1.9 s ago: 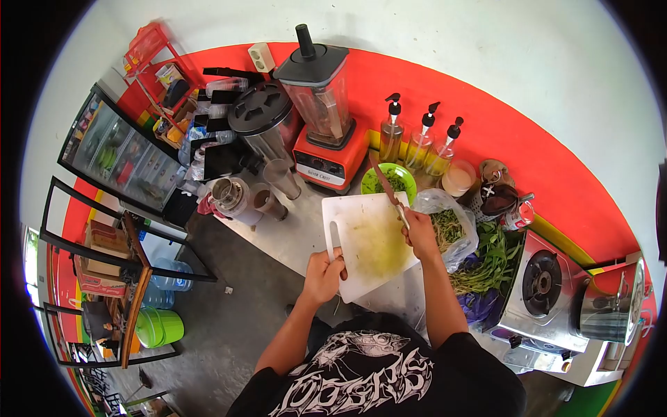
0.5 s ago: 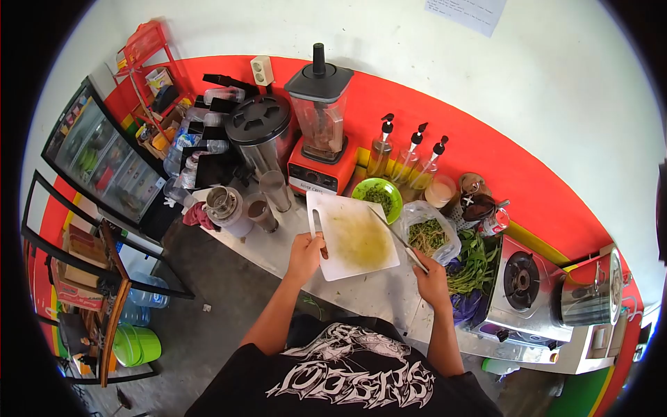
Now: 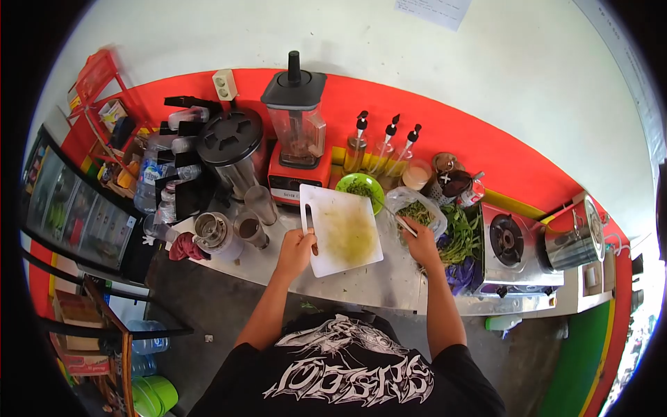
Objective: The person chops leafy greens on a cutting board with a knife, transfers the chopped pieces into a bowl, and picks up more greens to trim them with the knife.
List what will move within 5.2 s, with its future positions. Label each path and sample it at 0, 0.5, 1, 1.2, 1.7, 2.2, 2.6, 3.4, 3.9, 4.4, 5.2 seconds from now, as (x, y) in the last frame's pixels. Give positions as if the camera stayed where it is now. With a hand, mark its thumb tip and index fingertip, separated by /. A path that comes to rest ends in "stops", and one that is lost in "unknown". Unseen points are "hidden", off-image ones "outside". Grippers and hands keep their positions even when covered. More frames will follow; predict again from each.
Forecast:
white cutting board: (341, 229) (355, 254) (347, 267) (351, 265) stops
kitchen knife: (394, 216) (396, 264) (384, 277) (385, 273) (387, 275) (391, 263) stops
left hand: (312, 233)/(315, 242) (321, 252)/(328, 257) (313, 261)/(320, 260) (314, 262)/(318, 257) (330, 259)/(330, 252) (418, 269)/(420, 265) (447, 267)/(447, 261) (452, 271)/(452, 266) (454, 263)/(458, 258) (454, 261)/(452, 259) (456, 258)/(457, 251)
right hand: (403, 230)/(403, 218) (398, 284)/(405, 271) (378, 304)/(389, 293) (376, 300)/(388, 289) (390, 294)/(395, 287) (439, 285)/(442, 280) (456, 279)/(458, 273) (456, 265)/(453, 263) (464, 266)/(461, 264) (463, 268)/(461, 267) (477, 263)/(473, 262)

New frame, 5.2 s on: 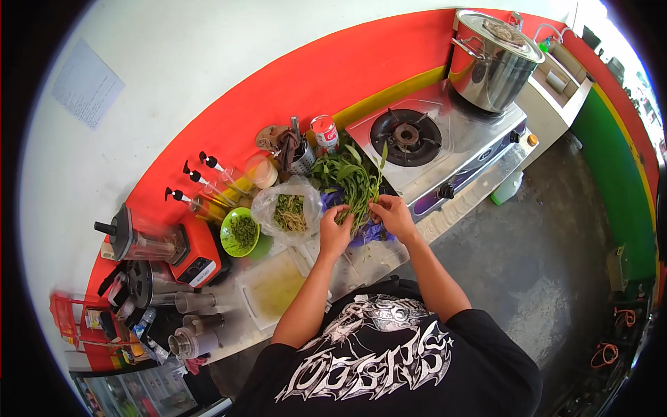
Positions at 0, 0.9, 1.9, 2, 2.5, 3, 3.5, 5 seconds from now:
left hand: (349, 213)/(346, 205) (346, 226)/(346, 217) (347, 244)/(349, 239) (345, 245)/(346, 240) (319, 247)/(319, 238) (337, 235)/(336, 228) (355, 217)/(352, 215) (325, 222)/(322, 219)
right hand: (371, 202)/(368, 203) (361, 222)/(357, 217) (360, 231)/(355, 211) (361, 226)/(359, 211) (358, 207)/(366, 212) (371, 209)/(369, 208) (361, 214)/(362, 210) (455, 191)/(454, 189)

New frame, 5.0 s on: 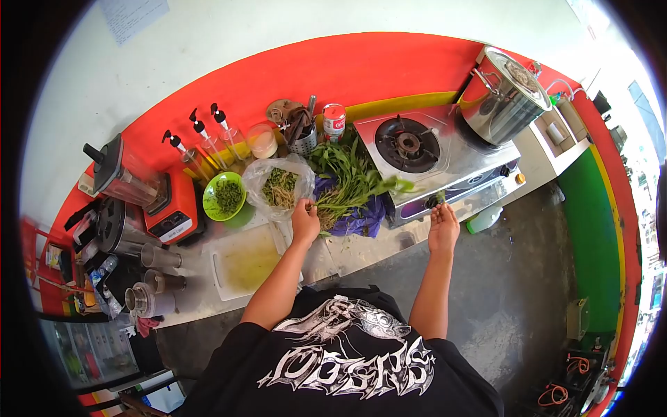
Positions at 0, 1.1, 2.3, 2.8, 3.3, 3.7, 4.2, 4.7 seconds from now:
kitchen knife: (280, 242) (280, 242) (284, 250) (275, 264) (286, 262) (272, 261) stops
leafy green sprig: (325, 203) (238, 247) (220, 280) (244, 265) (240, 277) (241, 279) (243, 280) (239, 291)
leafy green sprig: (409, 189) (292, 200) (227, 248) stops
left hand: (314, 204)/(312, 201) (232, 250)/(230, 246) (238, 270)/(237, 266) (246, 267)/(244, 263) (261, 270)/(260, 267) stops
right hand: (445, 202)/(444, 201) (290, 221)/(289, 216) (284, 279)/(290, 268) (281, 290)/(288, 290) (284, 289)/(292, 292) (275, 290)/(286, 290) stops

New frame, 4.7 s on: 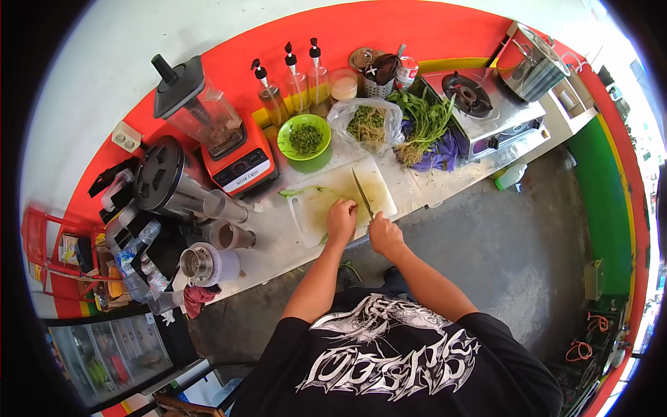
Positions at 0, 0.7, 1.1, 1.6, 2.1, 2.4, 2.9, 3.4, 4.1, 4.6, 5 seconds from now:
kitchen knife: (364, 195) (358, 186) (359, 190) (357, 202) (360, 196) (371, 185) (354, 194) (343, 193) (388, 188) (379, 178) (373, 185)
leafy green sprig: (331, 231) (306, 232) (310, 221) (314, 219) (301, 228) (299, 228) (306, 218) (303, 219) (308, 216) (313, 214) (313, 212)
leafy green sprig: (311, 189) (311, 189) (311, 189) (311, 189) (311, 189) (298, 192) (301, 204) hidden hidden hidden hidden
left hand: (356, 205)/(355, 204) (329, 205)/(328, 201) (347, 211)/(345, 207) (353, 211)/(353, 208) (324, 216)/(327, 209) (326, 196)/(328, 186) (341, 199)/(342, 192) (336, 204)/(339, 196) (353, 200)/(352, 194) (354, 203)/(354, 198) (365, 202)/(363, 198)
right hand: (370, 221)/(380, 221) (364, 212)/(373, 210) (368, 216)/(378, 215) (365, 230)/(375, 228) (368, 220)/(377, 218) (381, 211)/(390, 211) (364, 216)/(372, 214) (351, 219)/(360, 218) (391, 214)/(400, 214) (390, 202)/(398, 201) (387, 208)/(394, 206)

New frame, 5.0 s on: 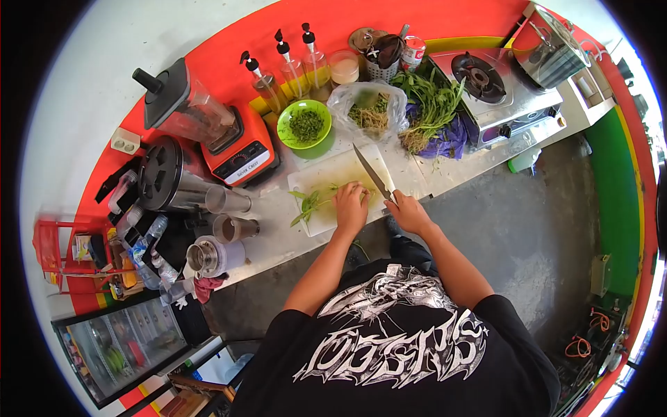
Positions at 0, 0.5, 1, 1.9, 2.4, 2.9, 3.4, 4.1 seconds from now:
kitchen knife: (374, 175) (403, 168) (444, 136) (389, 122) (357, 135) (311, 146) (288, 156) (266, 198)
leafy green sprig: (313, 203) (314, 203) (314, 203) (323, 193) (325, 188) (325, 182) (284, 215) (275, 229)
left hand: (366, 193)/(364, 188) (374, 194)/(370, 191) (379, 124)/(373, 124) (314, 190)/(309, 185) (323, 186)/(323, 182) (323, 184)/(321, 179) (285, 211)/(290, 208) (276, 218)/(273, 212)
right hand: (388, 199)/(396, 197) (413, 194)/(420, 195) (448, 167)/(451, 175) (408, 147)/(414, 152) (382, 159)/(387, 161) (336, 171)/(338, 163) (296, 198)/(299, 198) (296, 213)/(290, 209)

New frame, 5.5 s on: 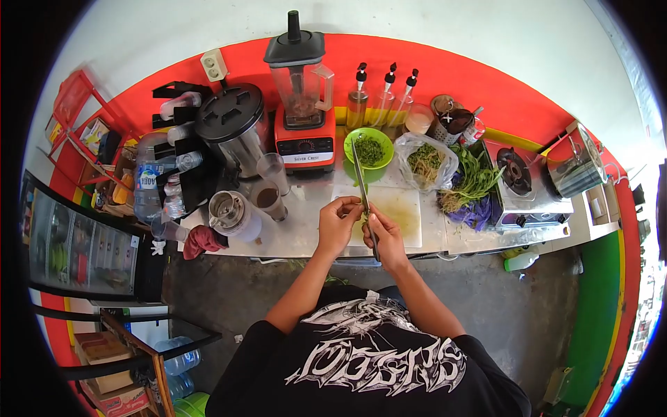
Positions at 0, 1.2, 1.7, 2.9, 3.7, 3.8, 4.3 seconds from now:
kitchen knife: (363, 190) (352, 193) (357, 194) (332, 192) (358, 189) (355, 186) (364, 192)
leafy green sprig: (364, 213) (344, 218) stops
left hand: (362, 204)/(360, 199) (332, 200)/(333, 193) (328, 201)/(338, 202) (340, 211)/(338, 205) (327, 214)/(328, 211) (325, 214)/(327, 211) (330, 209)/(331, 207)
right hand: (372, 213)/(365, 199) (359, 200)/(354, 202) (366, 205)/(355, 204) (350, 222)/(351, 203) (366, 205)/(363, 201) (363, 203)/(359, 203) (374, 209)/(365, 206)

